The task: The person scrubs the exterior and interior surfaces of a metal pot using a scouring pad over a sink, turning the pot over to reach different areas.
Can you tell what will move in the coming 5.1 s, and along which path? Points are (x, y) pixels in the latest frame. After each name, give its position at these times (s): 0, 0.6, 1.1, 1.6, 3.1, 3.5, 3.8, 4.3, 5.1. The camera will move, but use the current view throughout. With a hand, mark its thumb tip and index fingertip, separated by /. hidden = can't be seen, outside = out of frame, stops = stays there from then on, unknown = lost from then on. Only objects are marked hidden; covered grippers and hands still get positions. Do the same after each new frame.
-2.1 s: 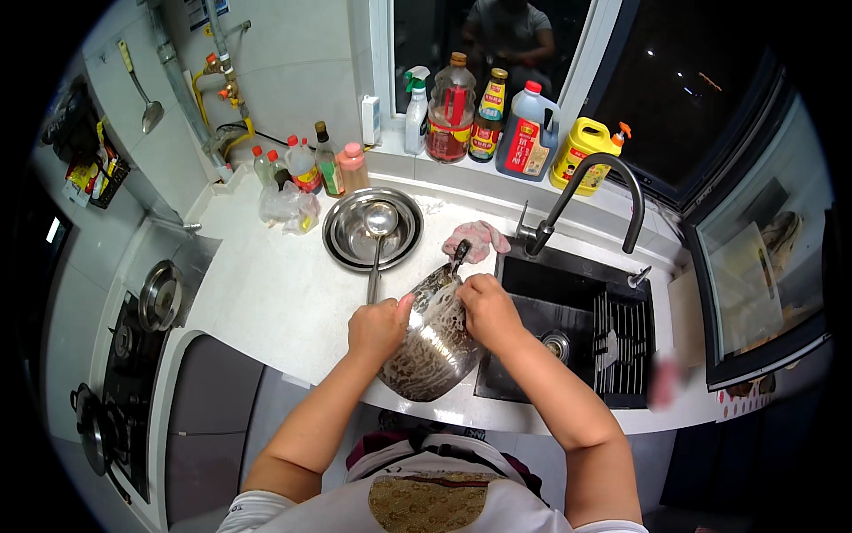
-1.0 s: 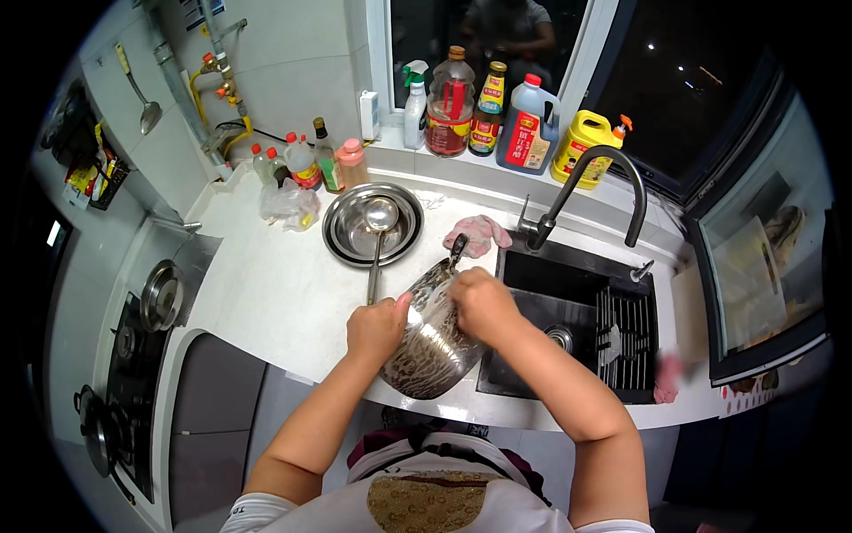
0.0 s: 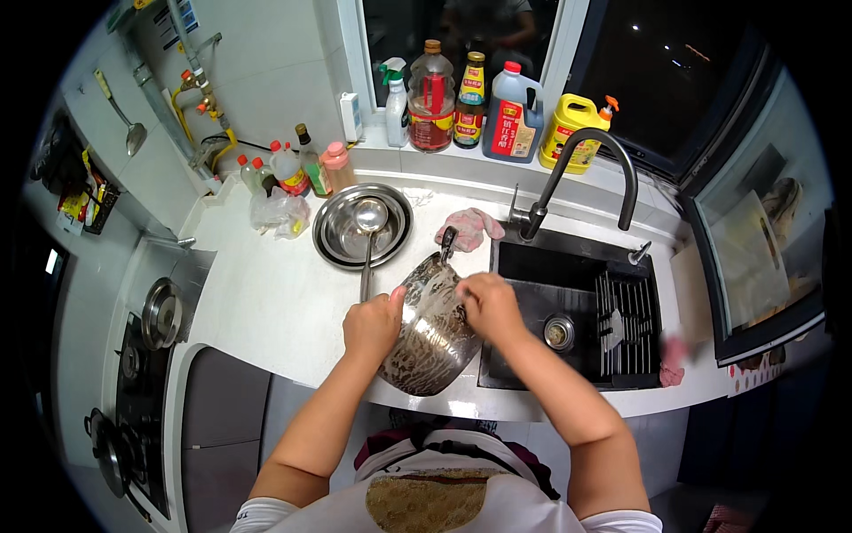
steel pot with black handles: (430, 328) (433, 323) (435, 319) (426, 323) (427, 327) (423, 328) (431, 323) (440, 318) (447, 320)
steel wool scouring pad: (461, 294) hidden hidden hidden hidden hidden (464, 288) (460, 329) (471, 303)
left hand: (402, 287)/(388, 312) (407, 282)/(392, 306) (403, 284)/(388, 309) (404, 284)/(391, 309) (407, 286)/(393, 310) (406, 285)/(394, 312) (414, 277)/(402, 303) (421, 287)/(410, 295) (428, 294)/(415, 303)
right hand: (467, 294)/(462, 290) (479, 314)/(471, 305) (440, 347)/(426, 339) (458, 314)/(452, 304) (428, 322)/(419, 320) (434, 315)/(427, 307) (454, 288)/(465, 279) (457, 339)/(456, 316) (467, 310)/(464, 300)

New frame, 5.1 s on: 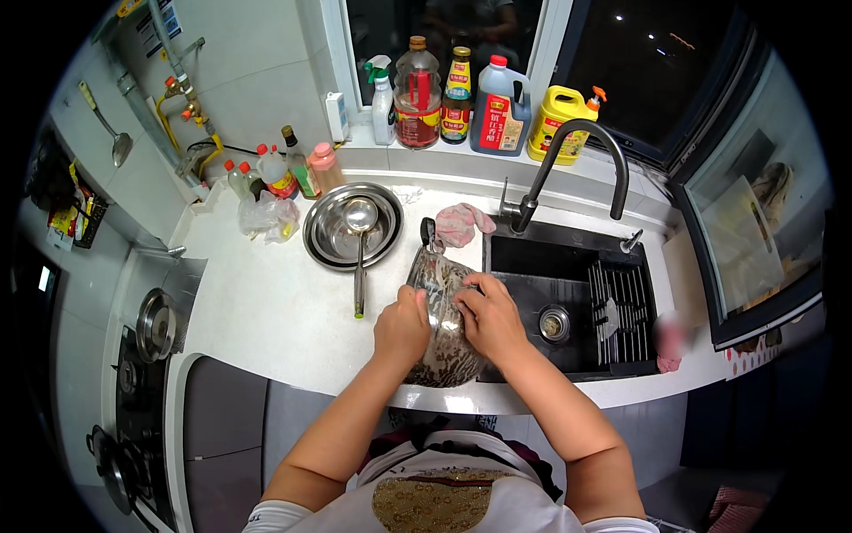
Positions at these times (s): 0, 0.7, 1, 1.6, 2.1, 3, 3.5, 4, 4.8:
steel wool scouring pad: (467, 298) (467, 293) (466, 291) (462, 320) (452, 355) hidden hidden hidden hidden
left hand: (423, 291)/(410, 301) (423, 294)/(412, 307) (422, 296)/(411, 308) (422, 297)/(411, 310) (421, 299)/(409, 310) (422, 305)/(412, 316) (416, 306)/(406, 318) (417, 310)/(407, 321) (409, 307)/(400, 318)
right hand: (463, 306)/(460, 296) (453, 296)/(458, 294) (453, 297)/(456, 294) (448, 318)/(454, 317) (443, 347)/(445, 343) (448, 285)/(445, 283) (439, 326)/(431, 319) (440, 306)/(431, 304) (436, 264)/(432, 268)

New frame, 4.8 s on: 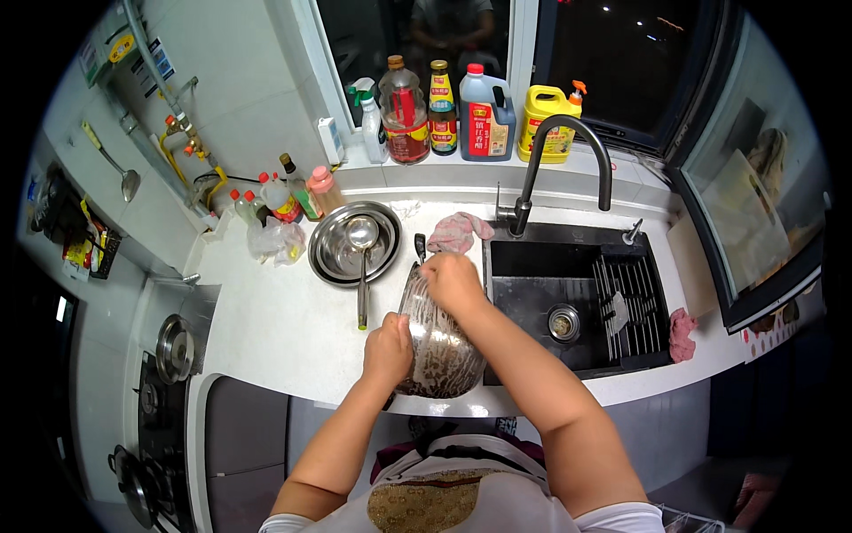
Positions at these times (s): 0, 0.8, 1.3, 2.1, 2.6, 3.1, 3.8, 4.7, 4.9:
steel pot with black handles: (441, 332) (436, 332) (438, 335) (441, 315) stops
left hand: (405, 315)/(400, 327) (404, 316)/(398, 327) (402, 319)/(397, 332) (409, 278)/(405, 291) (410, 277)/(404, 288) (408, 279)/(404, 292) (409, 280)/(403, 295) (406, 285)/(400, 299) (408, 277)/(403, 290)
right hand: (430, 272)/(427, 277) (439, 329)/(428, 319) (446, 296)/(441, 294) (437, 354)/(428, 347) (435, 346)/(430, 345) (450, 312)/(443, 308) (463, 345)/(457, 341) (445, 361)/(433, 355) (458, 307)/(449, 298)

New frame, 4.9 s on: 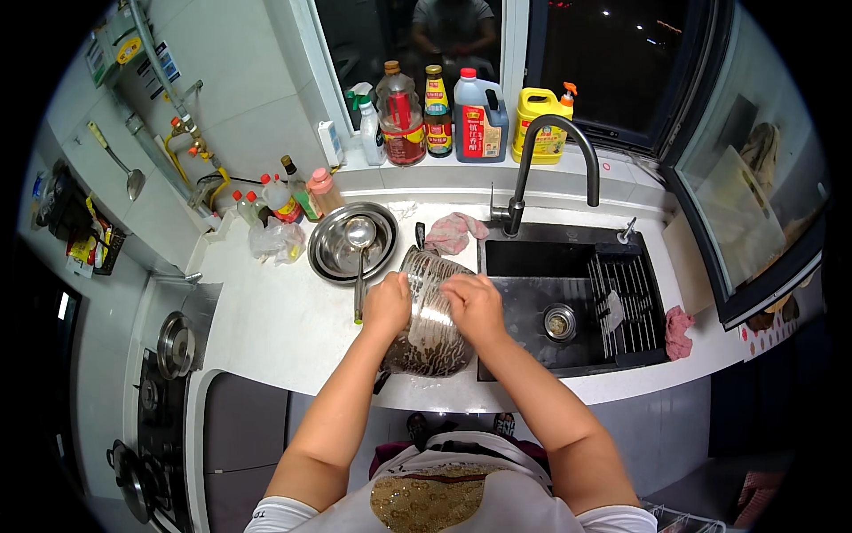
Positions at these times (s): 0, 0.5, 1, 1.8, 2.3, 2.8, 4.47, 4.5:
steel pot with black handles: (431, 313) (439, 301) (437, 300) (435, 301) (439, 298) (435, 303) (425, 332) (426, 333)
left hand: (403, 273)/(399, 286) (419, 271)/(404, 273) (407, 274)/(400, 291) (404, 273)/(398, 291) (407, 271)/(402, 288) (405, 280)/(402, 299) (417, 282)/(395, 303) (417, 281)/(394, 304)
right hand: (451, 301)/(442, 292) (475, 296)/(466, 289) (473, 325)/(468, 320) (459, 329)/(450, 325) (448, 336)/(442, 329) (441, 291)/(434, 281) (471, 339)/(468, 334) (464, 348)/(460, 342)

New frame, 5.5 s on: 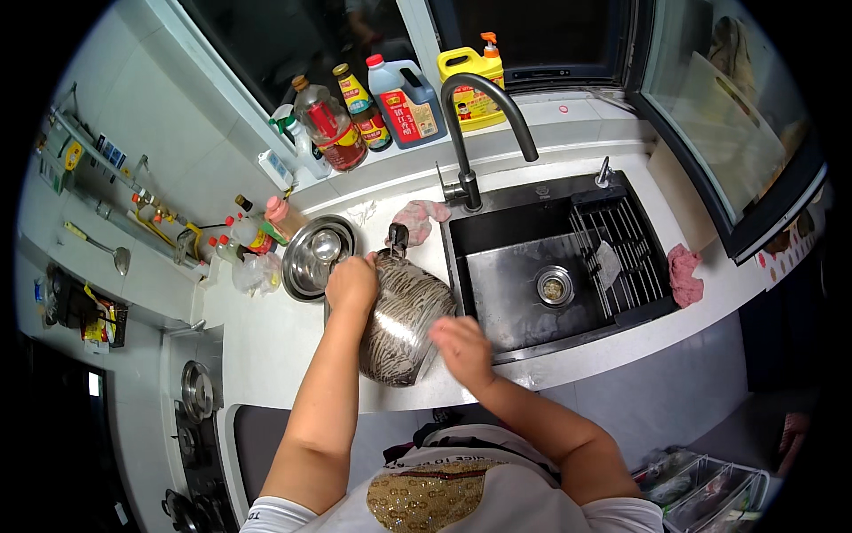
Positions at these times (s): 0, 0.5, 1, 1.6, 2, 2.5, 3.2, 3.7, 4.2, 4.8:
steel pot with black handles: (398, 317) (399, 314) (398, 305) (393, 307) (396, 304) (396, 300) (401, 298) (400, 291) (402, 283) (402, 282)
steel wool scouring pad: hidden hidden (461, 292) (450, 304) (452, 343) hidden hidden hidden hidden hidden
left hand: (372, 253)/(360, 271) (371, 253)/(359, 252) (359, 270)/(348, 281) (343, 270)/(340, 292) (349, 264)/(346, 288) (350, 259)/(349, 281) (357, 260)/(355, 277) (363, 305)/(369, 307) (370, 287)/(373, 300) (372, 291)/(376, 300)
right hand: (439, 336)/(434, 331) (440, 334)/(437, 327) (452, 282)/(453, 274) (443, 291)/(444, 282) (442, 329)/(438, 319) (439, 302)/(434, 296) (430, 321)/(421, 315) (409, 333)/(402, 330) (418, 299)/(409, 292) (421, 281)/(411, 275)

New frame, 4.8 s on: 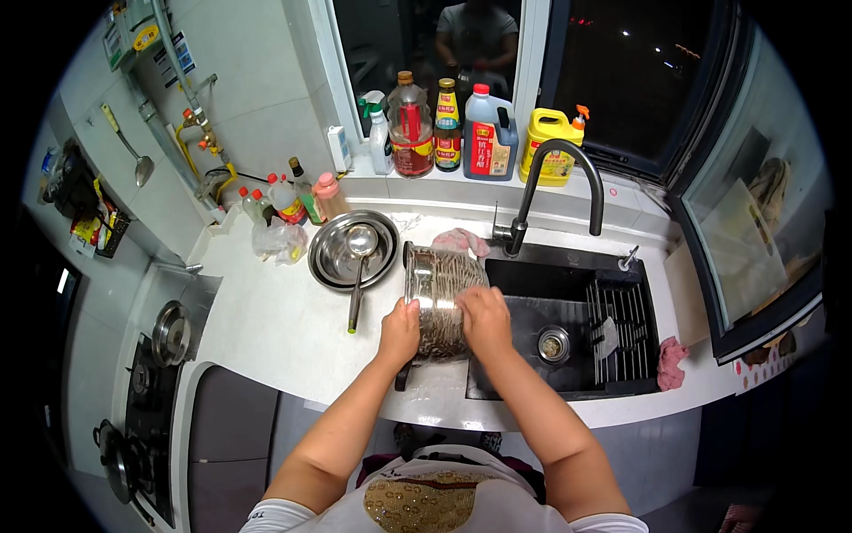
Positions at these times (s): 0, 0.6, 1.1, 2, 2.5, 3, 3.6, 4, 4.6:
steel pot with black handles: (445, 301) (443, 300) (442, 307) (442, 310) (442, 313) (441, 312) (441, 318) (442, 321) (442, 314)
left hand: (416, 301)/(412, 310) (412, 299)/(410, 309) (413, 317)/(411, 324) (410, 327)/(409, 333) (413, 330)/(410, 335) (413, 332)/(409, 336) (414, 349)/(410, 351) (413, 355)/(410, 356) (407, 338)/(406, 340)
right hand: (467, 306)/(461, 298) (446, 336)/(437, 326) (440, 302)/(436, 294) (431, 323)/(432, 319) (431, 311)/(431, 310) (418, 313)/(411, 312) (422, 261)/(422, 263) (421, 309)/(415, 303) (426, 315)/(420, 312)

